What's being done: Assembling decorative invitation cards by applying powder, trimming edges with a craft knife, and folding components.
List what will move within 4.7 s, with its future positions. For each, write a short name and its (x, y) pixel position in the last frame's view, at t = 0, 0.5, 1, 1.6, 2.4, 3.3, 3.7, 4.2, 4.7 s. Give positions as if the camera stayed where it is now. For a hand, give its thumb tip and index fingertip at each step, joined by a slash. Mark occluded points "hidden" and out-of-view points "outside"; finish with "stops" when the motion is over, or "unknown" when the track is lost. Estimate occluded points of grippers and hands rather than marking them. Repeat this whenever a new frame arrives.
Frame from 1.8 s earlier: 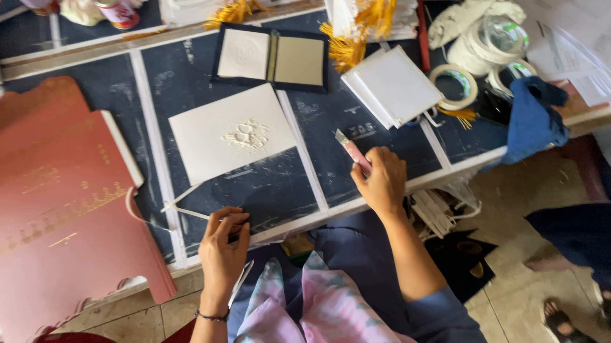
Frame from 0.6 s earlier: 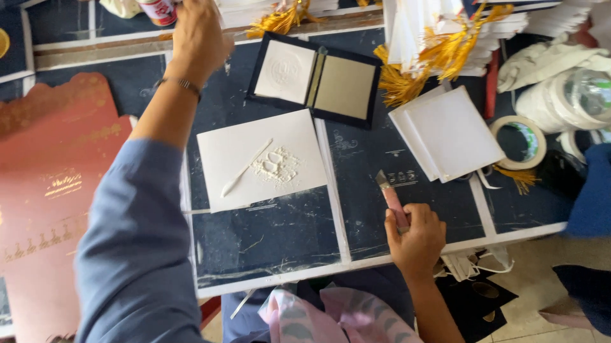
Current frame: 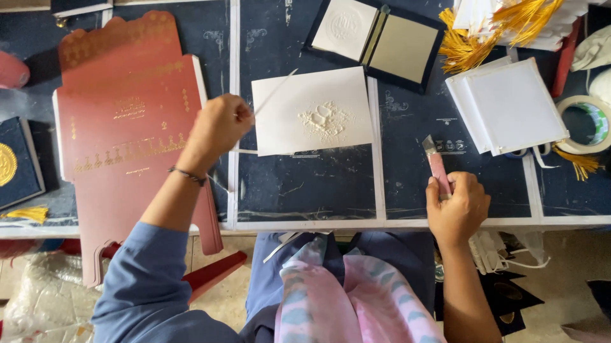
pink craft knife: (437, 168) (436, 167) (436, 166) (437, 167) (437, 163) (467, 171) (491, 234) (413, 246) (339, 244)
white card with gold tassel: hidden hidden hidden hidden hidden (297, 219) (339, 209) (340, 199) (335, 198)
bent white paper strip: (271, 95) (182, 129) stops
left hand: (246, 121)/(244, 122) (162, 143)/(166, 136) (91, 160)/(49, 160) outside unknown
right hand: (433, 181)/(448, 181) (435, 180)/(447, 184) (435, 180)/(447, 184) (435, 180)/(446, 185) (437, 177)/(447, 182) (462, 183)/(470, 185) (489, 231)/(486, 225) (409, 255)/(406, 234) (344, 254)/(331, 231)

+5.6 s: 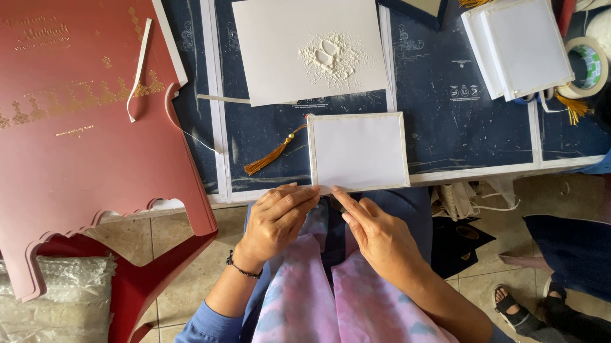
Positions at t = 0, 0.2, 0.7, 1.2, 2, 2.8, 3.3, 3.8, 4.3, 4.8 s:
pink craft knife: (337, 203) (337, 203) (337, 203) (336, 203) (336, 204) (340, 205) (342, 202) (350, 203) (388, 199) (386, 200)
left hand: (309, 204)/(318, 198) (309, 204)/(318, 197) (309, 204)/(319, 197) (312, 202)/(317, 200) (311, 202)/(318, 199) (322, 193)/(320, 194) (324, 195)/(322, 193) (330, 198)/(330, 195) (328, 190)/(332, 184) (362, 188)/(370, 189)
right hand: (347, 219)/(335, 190) (348, 219)/(335, 190) (348, 219)/(335, 190) (346, 218)/(335, 190) (348, 218)/(335, 190) (349, 211)/(332, 190) (349, 212)/(338, 189) (360, 213)/(349, 189) (391, 213)/(388, 185) (393, 213)/(389, 187)

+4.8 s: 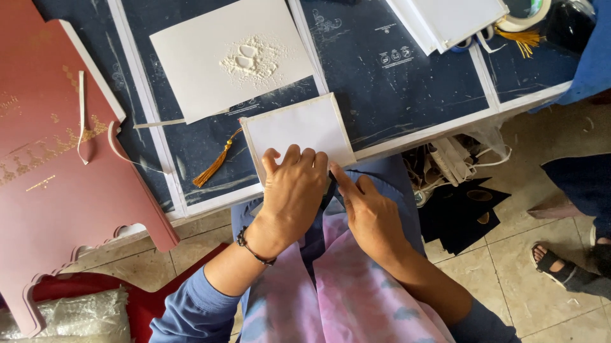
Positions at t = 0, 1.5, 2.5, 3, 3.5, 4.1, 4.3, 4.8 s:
pink craft knife: (334, 181) (356, 169) (354, 171) (358, 169) (322, 210) (362, 172) (368, 176) (340, 204)
curved white paper strip: hidden hidden hidden (326, 152) (257, 154) (287, 159) (296, 161) (316, 165)
left hand: (309, 174)/(315, 173) (344, 163)/(342, 167) (343, 168)/(341, 172) (318, 156)/(318, 158) (261, 164)/(262, 163) (293, 192)/(296, 163) (313, 186)/(307, 160) (299, 177)/(297, 172)
right hand: (345, 192)/(333, 168) (357, 185)/(360, 189) (357, 186)/(363, 188) (356, 180)/(364, 178) (323, 212)/(321, 214) (350, 173)/(342, 164) (354, 180)/(348, 165) (345, 206)/(330, 194)

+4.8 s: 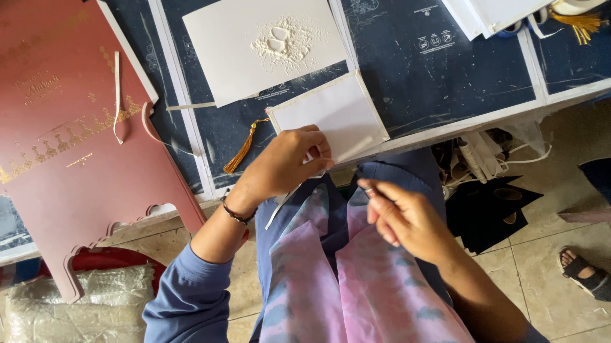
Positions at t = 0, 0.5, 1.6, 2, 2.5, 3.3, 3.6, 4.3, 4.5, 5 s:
pink craft knife: (372, 194) (326, 212) (314, 202) (319, 205) (310, 192) (424, 66) (438, 73) stops
curved white paper strip: (347, 153) hidden (335, 134) (340, 153) (324, 138) (205, 146) (194, 152) stops
left hand: (330, 166)/(327, 160) (334, 173)/(333, 153) (323, 162)/(321, 162) (317, 178)/(322, 180) (294, 174)/(300, 172) (181, 154)/(180, 143) (213, 154)/(218, 143) (305, 173)/(282, 149) (299, 168)/(280, 146) (255, 148)/(254, 143)
right hand: (376, 197)/(360, 184) (323, 211)/(313, 217) (314, 195)/(303, 198) (311, 195)/(313, 223) (313, 195)/(304, 202) (411, 72)/(425, 46) (308, 63)/(299, 31) (347, 26)/(331, 34) (409, 82)/(378, 89) (383, 180)/(377, 134)

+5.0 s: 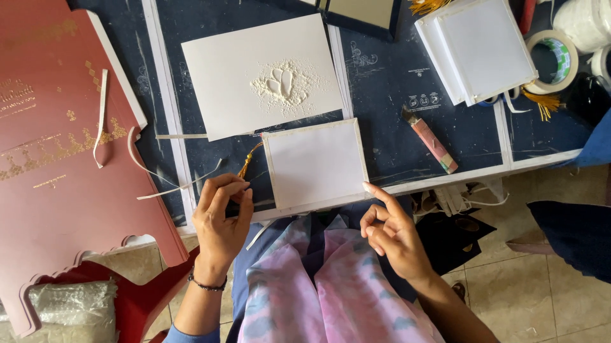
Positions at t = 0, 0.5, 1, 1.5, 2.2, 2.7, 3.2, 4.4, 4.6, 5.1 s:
white card with gold tassel: (316, 164) (315, 165) (314, 165) (313, 162) (315, 158) (316, 159) (317, 159) (318, 159) (318, 160) (327, 157)
left hand: (248, 189)/(247, 185) (272, 197)/(275, 195) (266, 199)/(272, 195) (280, 202)/(272, 187) (283, 200)/(273, 182) (281, 199)/(275, 185) (281, 197)/(278, 187) (276, 195)/(278, 188) (275, 195)/(278, 188) (289, 201)/(291, 193)
right hand: (367, 229)/(366, 184) (335, 233)/(349, 189) (289, 246)/(277, 210) (284, 119)/(270, 90) (311, 213)/(288, 198) (317, 210)/(290, 198) (378, 208)/(360, 186) (303, 228)/(302, 196) (304, 227)/(306, 195) (371, 174)/(384, 163)

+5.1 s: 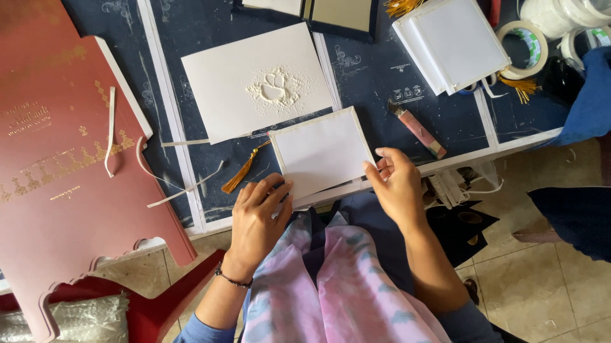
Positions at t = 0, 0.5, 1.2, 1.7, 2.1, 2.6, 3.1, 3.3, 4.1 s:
pink craft knife: (418, 131) (418, 131) (418, 131) (419, 130) (381, 208) (367, 193) stops
white card with gold tassel: (322, 153) (369, 141) (310, 169) (309, 164) stops
left hand: (289, 195)/(291, 188) (283, 194)/(290, 182) (275, 175)/(272, 157) (272, 183)/(273, 171) (330, 191)/(334, 188) (340, 192)/(341, 182) (343, 190)/(346, 179) (343, 190)/(345, 180) (342, 191)/(345, 185)
right hand: (366, 167)/(376, 156) (409, 160)/(420, 150) (352, 210)/(363, 219) (415, 144)/(421, 126) (375, 214)/(374, 201) (372, 198)/(359, 180) stops

